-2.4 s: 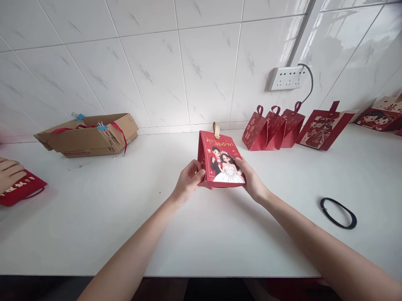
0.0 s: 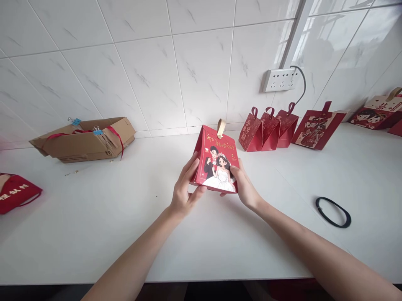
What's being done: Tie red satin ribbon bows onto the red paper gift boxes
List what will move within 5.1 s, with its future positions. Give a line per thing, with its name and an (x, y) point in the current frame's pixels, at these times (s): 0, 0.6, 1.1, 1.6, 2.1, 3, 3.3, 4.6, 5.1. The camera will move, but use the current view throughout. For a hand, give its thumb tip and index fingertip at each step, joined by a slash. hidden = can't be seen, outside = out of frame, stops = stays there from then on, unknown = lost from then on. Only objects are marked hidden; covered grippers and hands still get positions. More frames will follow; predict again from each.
red bride-and-groom gift box with gold loop: (217, 160) (220, 157) (227, 153) (215, 157) (215, 158) (212, 170) (210, 172) (208, 175) (209, 176)
left hand: (206, 186)/(198, 160) (206, 182)/(203, 158) (203, 174)/(207, 160) (204, 174)/(206, 172) (202, 171)/(207, 169) (203, 181)/(206, 183) (199, 176)/(205, 176) (193, 171)/(197, 184) (194, 172)/(191, 188)
right hand: (228, 164)/(225, 162) (229, 165)/(231, 163) (232, 164)/(237, 157) (230, 162)/(236, 173) (228, 165)/(231, 183) (226, 164)/(220, 171) (222, 163)/(218, 174) (218, 168)/(218, 179) (217, 168)/(215, 178)

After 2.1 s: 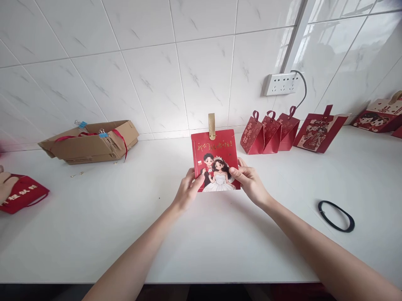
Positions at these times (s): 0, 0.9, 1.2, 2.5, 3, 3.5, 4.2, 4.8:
red bride-and-groom gift box with gold loop: (216, 161) (213, 173) (211, 175) (210, 177) (210, 179) (208, 177) (210, 180) (212, 180)
left hand: (203, 174)/(208, 171) (204, 184)/(207, 185) (200, 179)/(206, 179) (195, 173)/(199, 186) (196, 174)/(192, 190) (200, 177)/(199, 182) (200, 177)/(200, 184) (203, 179)/(202, 185)
right hand: (229, 168)/(231, 186) (227, 166)/(221, 174) (223, 166)/(219, 176) (219, 171)/(219, 182) stops

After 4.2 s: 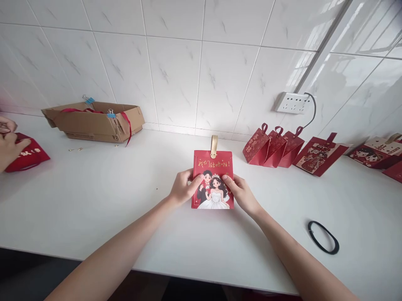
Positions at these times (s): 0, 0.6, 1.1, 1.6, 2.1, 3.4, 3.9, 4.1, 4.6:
red bride-and-groom gift box with gold loop: (213, 180) (214, 180) (214, 181) (215, 180) (214, 181) (216, 181) (215, 182) (217, 184) (212, 190)
left hand: (204, 175)/(202, 183) (206, 178)/(203, 184) (206, 177)/(204, 184) (205, 176)/(203, 182) (205, 177)/(202, 184) (207, 177)/(207, 182) (207, 172)/(204, 174) (208, 173)/(205, 175) (207, 171)/(205, 179)
right hand: (222, 175)/(219, 183) (223, 174)/(219, 182) (222, 174)/(218, 181) (224, 174)/(218, 179) (222, 175)/(219, 184) (225, 174)/(220, 175) (225, 175)/(221, 172) (226, 176)/(221, 172) (221, 178)/(216, 176)

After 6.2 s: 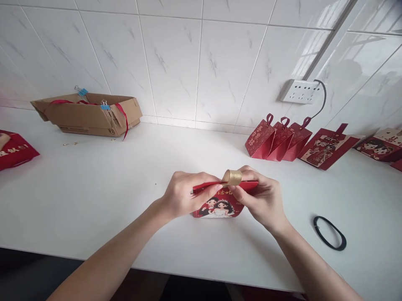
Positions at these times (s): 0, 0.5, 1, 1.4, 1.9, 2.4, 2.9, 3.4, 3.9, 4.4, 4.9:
red bride-and-groom gift box with gold loop: (219, 199) (218, 202) (221, 201) (220, 199) (225, 208) (197, 236) (132, 219) (201, 177) (200, 182) (207, 216) (199, 185)
left hand: (219, 185)/(221, 186) (223, 197)/(220, 193) (221, 194)/(222, 198) (219, 201)/(219, 202) (216, 199)/(216, 203) (195, 166)/(191, 177) (166, 152)/(178, 167) (182, 145)/(179, 159) (184, 146)/(183, 150) (168, 151)/(184, 143) (192, 152)/(191, 147)
right hand: (230, 186)/(229, 186) (226, 192)/(222, 194) (225, 197)/(223, 197) (226, 209)/(218, 207) (246, 202)/(226, 203) (248, 173)/(254, 189) (227, 194)/(228, 189) (221, 180)/(218, 171) (213, 187)/(216, 170) (222, 186)/(209, 195) (221, 180)/(205, 178)

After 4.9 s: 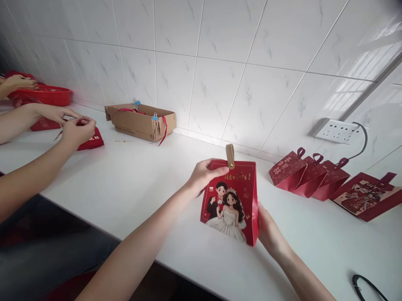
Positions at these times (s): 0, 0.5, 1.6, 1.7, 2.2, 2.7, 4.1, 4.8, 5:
red bride-and-groom gift box with gold loop: (231, 201) (237, 198) (265, 165) (266, 163) (263, 164) hidden (271, 164) stops
left hand: (232, 169)/(227, 164) (234, 177)/(230, 173) (229, 197)/(235, 203) (229, 197)/(235, 203) (231, 201)/(236, 207) (232, 204)/(236, 209) (232, 200)/(241, 184) (248, 231)/(265, 208) (249, 233)/(266, 215)
right hand: (254, 201)/(234, 196) (247, 203)/(250, 192) unknown

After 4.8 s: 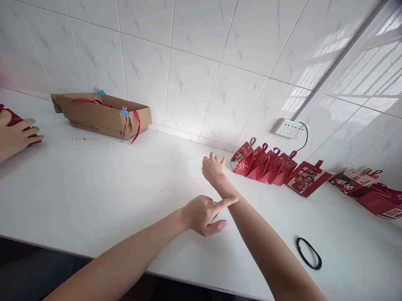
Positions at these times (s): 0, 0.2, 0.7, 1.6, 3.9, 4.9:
red gift box with satin ribbon bow: (16, 125) (16, 125) (16, 125) (166, 153) (221, 182) (228, 185)
left hand: (224, 222)/(237, 200) (224, 224)/(238, 205) (208, 189)/(214, 178) (173, 159)/(147, 146) (214, 176)/(206, 179) (219, 202)/(213, 209)
right hand: (207, 166)/(205, 165) (208, 167)/(206, 166) (203, 186)/(199, 178) (211, 195)/(205, 193) unknown

